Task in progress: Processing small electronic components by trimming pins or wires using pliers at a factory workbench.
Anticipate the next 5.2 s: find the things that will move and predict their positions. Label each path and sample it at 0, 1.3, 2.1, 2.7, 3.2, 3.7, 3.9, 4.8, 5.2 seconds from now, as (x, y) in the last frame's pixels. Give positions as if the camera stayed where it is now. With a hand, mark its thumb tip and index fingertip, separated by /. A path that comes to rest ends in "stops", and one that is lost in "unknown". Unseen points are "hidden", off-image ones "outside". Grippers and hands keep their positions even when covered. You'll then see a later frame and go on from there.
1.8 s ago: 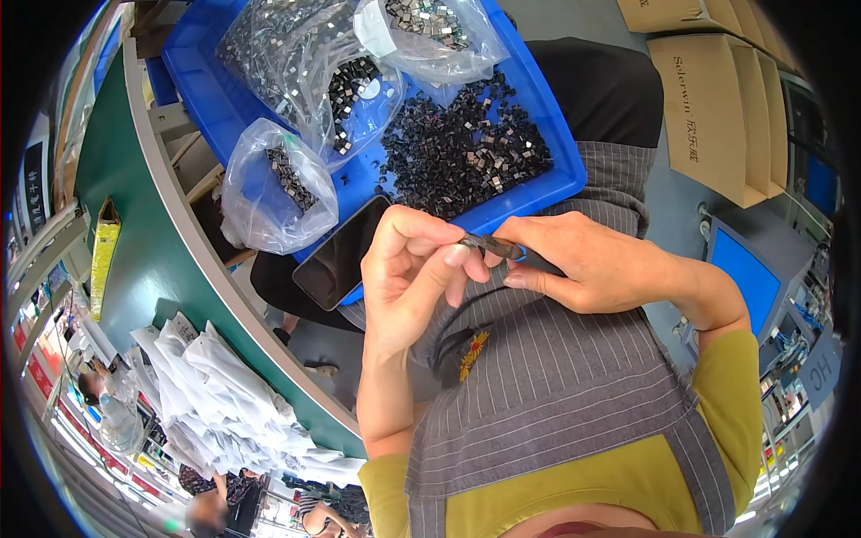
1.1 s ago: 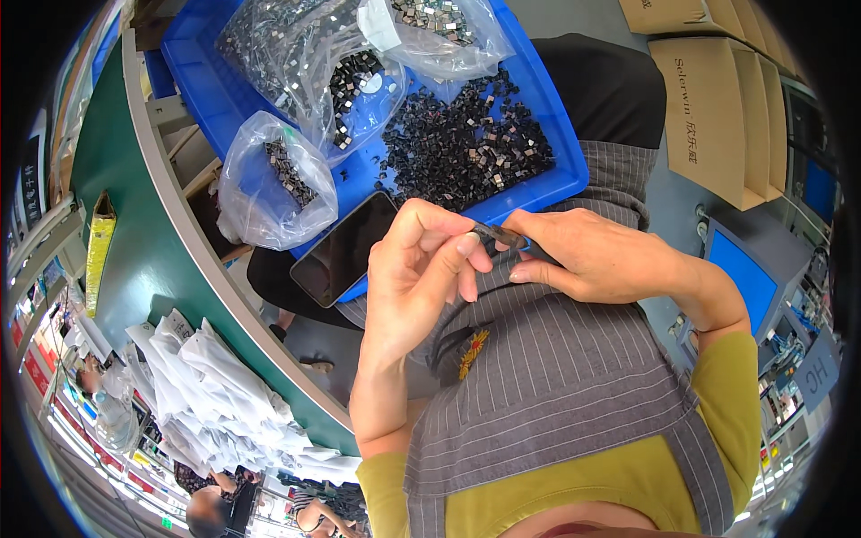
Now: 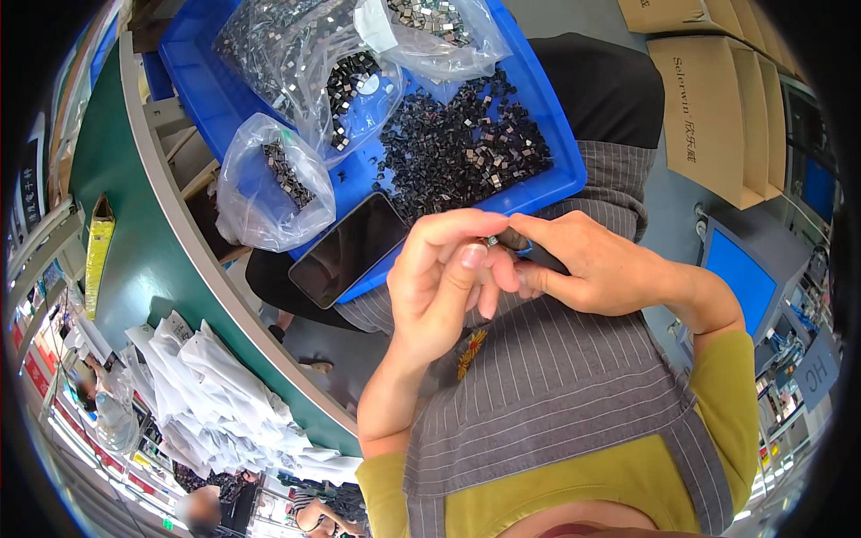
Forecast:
black and blue cutting pliers: (523, 247) (532, 233) (531, 238) (529, 247) (528, 247) (531, 245) (529, 259) (532, 244) (537, 267)
small metal and black component: (488, 241) (467, 246) (472, 245) (474, 255) (474, 246) (475, 251) (471, 256) (476, 251) (477, 252)
left hand: (469, 243)/(490, 211) (465, 252)/(464, 214) (465, 249)/(472, 215) (474, 260)/(476, 222) (463, 244)/(476, 214) (478, 259)/(476, 221) (473, 259)/(475, 225) (481, 258)/(475, 218) (464, 255)/(474, 225)
right hand: (521, 280)/(498, 245) (553, 219)/(519, 181) (547, 228)/(530, 204) (548, 244)/(539, 232) (536, 264)/(526, 233) (553, 247)/(531, 222) (543, 266)/(529, 245) (554, 238)/(542, 219) (542, 288)/(529, 261)

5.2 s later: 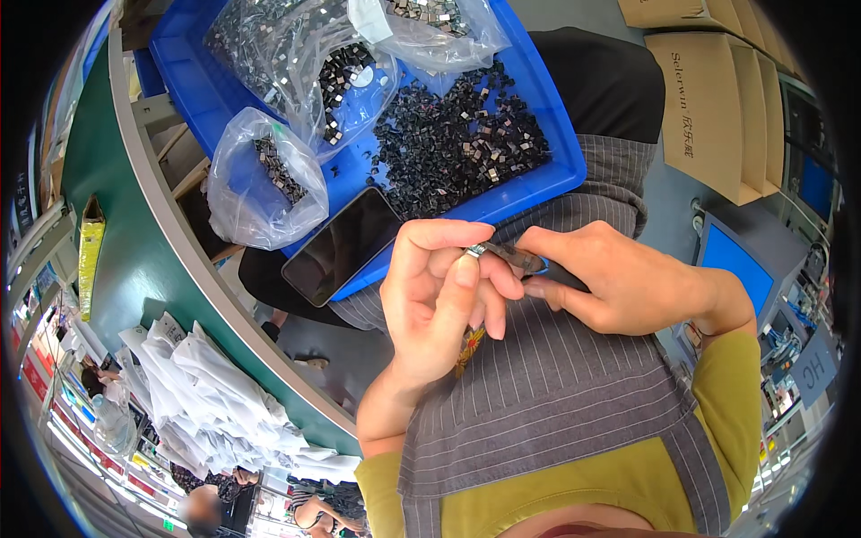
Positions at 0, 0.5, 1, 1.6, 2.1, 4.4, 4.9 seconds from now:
black and blue cutting pliers: (537, 265) (537, 256) (533, 223) (527, 231) (521, 238) (526, 227) (523, 205)
small metal and black component: (475, 250) (478, 245) (468, 238) (471, 234) (468, 234) (477, 216) (472, 236)
left hand: (462, 254)/(472, 222) (463, 259)/(471, 213) (446, 241)/(468, 196) (441, 232)/(476, 195) (441, 234)/(477, 199) (471, 220)/(480, 201) (445, 230)/(454, 211)
right hand: (542, 286)/(529, 258) (532, 281)/(522, 253) (541, 235)/(520, 202) (541, 213)/(513, 179) (530, 245)/(498, 211) (515, 263)/(508, 237) (516, 236)/(508, 226)

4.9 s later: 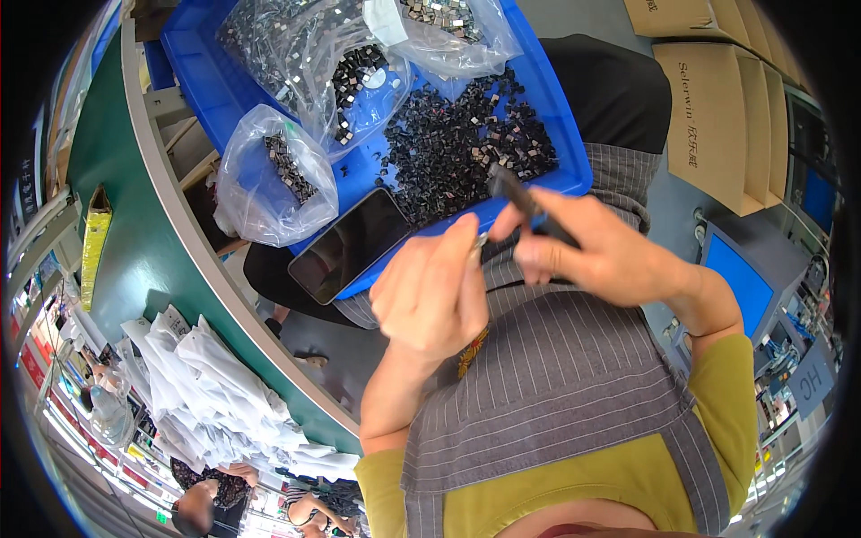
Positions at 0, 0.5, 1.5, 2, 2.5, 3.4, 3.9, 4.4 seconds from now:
black and blue cutting pliers: (530, 211) (541, 238) (530, 147) (527, 161) (521, 184) (506, 239) (507, 231) (508, 232)
small metal and black component: (480, 241) (497, 227) hidden hidden hidden hidden hidden hidden
small metal and black component: hidden hidden hidden hidden (434, 136) (470, 243) (471, 231) (467, 231)
left hand: (454, 234)/(464, 215) (483, 231)/(483, 226) (463, 57)/(452, 44) (377, 71)/(365, 67) (430, 143)/(422, 140) (464, 256)/(456, 231) (463, 244)/(459, 220) (464, 230)/(473, 197)
right hand: (522, 241)/(514, 231) (532, 274)/(513, 257) (515, 171)/(504, 167) (512, 182)/(501, 172) (509, 200)/(496, 176) (507, 256)/(469, 212) (508, 252)/(477, 201) (499, 250)/(500, 222)

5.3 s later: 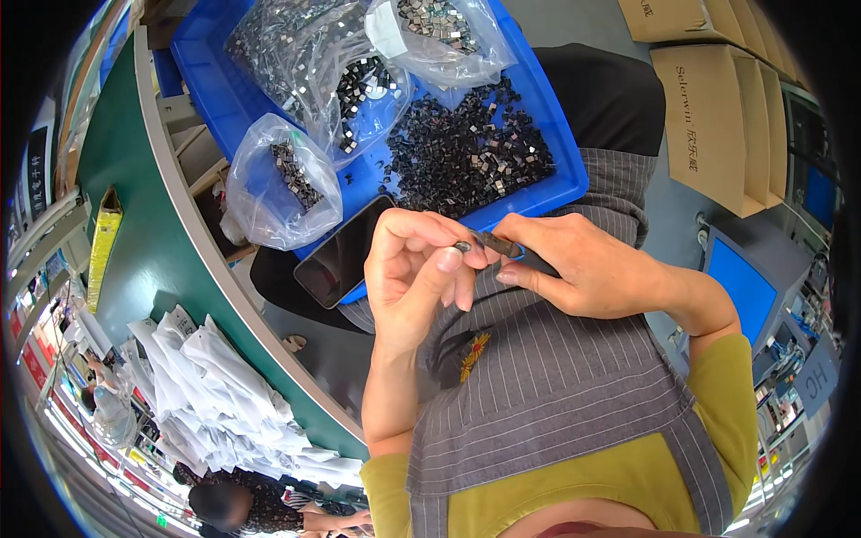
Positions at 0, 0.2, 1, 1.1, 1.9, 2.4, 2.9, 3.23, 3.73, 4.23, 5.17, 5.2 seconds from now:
small metal and black component: (461, 247) (464, 242) (464, 237) (467, 235) (483, 253) (486, 250) (487, 232) (485, 241) (483, 241) (473, 245) (480, 228) (481, 228)
left hand: (449, 246)/(441, 230) (449, 242)/(439, 228) (458, 241)/(449, 232) (460, 239)/(453, 230) (475, 248)/(477, 243) (480, 244)/(481, 244) (474, 232)/(473, 215) (461, 223)/(488, 190) (477, 250)/(481, 204) (479, 242)/(466, 181) (474, 228)/(478, 222) (472, 228)/(476, 221)
right hand: (505, 276)/(503, 248) (506, 269)/(505, 241) (510, 282)/(506, 254) (510, 280)/(506, 251) (518, 289)/(508, 257) (525, 289)/(513, 257) (513, 273)/(515, 244) (512, 259)/(507, 219) (509, 275)/(498, 236) (520, 286)/(506, 252) (510, 277)/(510, 246) (509, 277)/(510, 247)

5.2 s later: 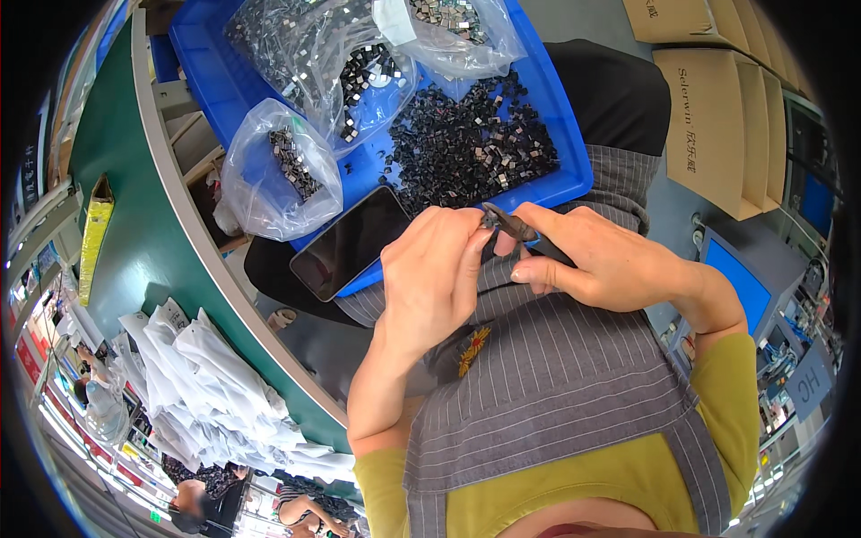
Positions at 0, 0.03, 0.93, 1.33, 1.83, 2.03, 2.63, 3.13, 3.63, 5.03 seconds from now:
black and blue cutting pliers: (531, 237) (531, 238) (546, 195) (553, 159) (527, 158) (534, 155) (542, 147) (502, 151) (379, 178) (476, 241)
small metal and black component: (488, 222) (490, 222) (487, 224) (482, 235) (476, 107) hidden hidden hidden hidden hidden
small metal and black component: hidden hidden hidden hidden hidden hidden hidden (394, 222) (309, 253) (412, 246)
left hand: (483, 221)/(486, 216) (481, 221)/(485, 215) (473, 228)/(472, 222) (489, 239)/(467, 233) (472, 120)/(466, 105) (469, 57)/(456, 40) (399, 65)/(387, 60) (390, 238)/(371, 222) (315, 259)/(293, 258) (420, 252)/(403, 220)
right hand: (517, 272)/(517, 241) (517, 273)/(517, 242) (529, 236)/(513, 212) (523, 170)/(516, 147) (510, 164)/(506, 139) (514, 164)/(506, 141) (518, 149)/(506, 135) (481, 168)/(453, 151) (392, 191)/(338, 173) (485, 254)/(449, 226)

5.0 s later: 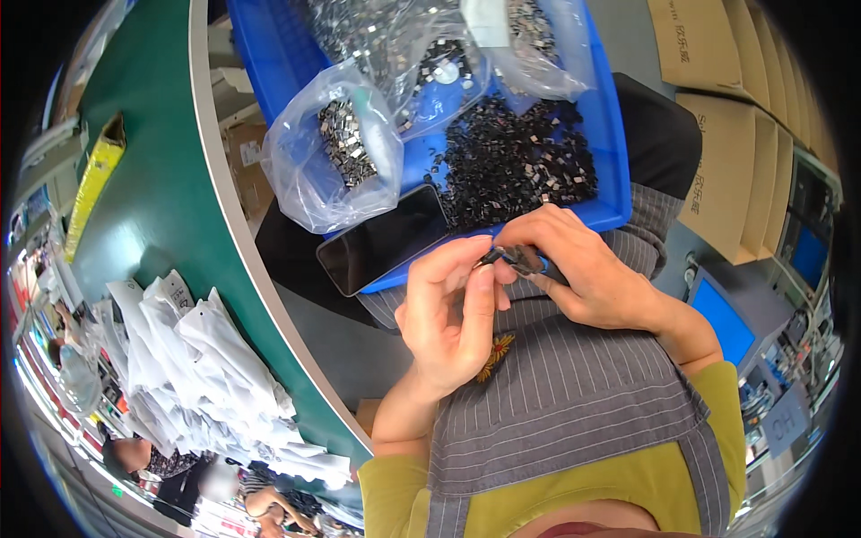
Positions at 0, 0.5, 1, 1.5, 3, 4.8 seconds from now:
black and blue cutting pliers: (533, 262) (558, 286) (560, 285) (554, 281) (560, 281) (568, 250)
small metal and black component: (484, 262) (533, 299) (534, 292) (535, 286) (550, 287) (521, 260)
left hand: (490, 269)/(480, 234) (529, 299)/(524, 257) unknown
right hand: (536, 275)/(511, 245) (546, 303)/(533, 269) (546, 302)/(536, 266) (542, 295)/(541, 271) (546, 298)/(538, 250) (553, 276)/(546, 262)

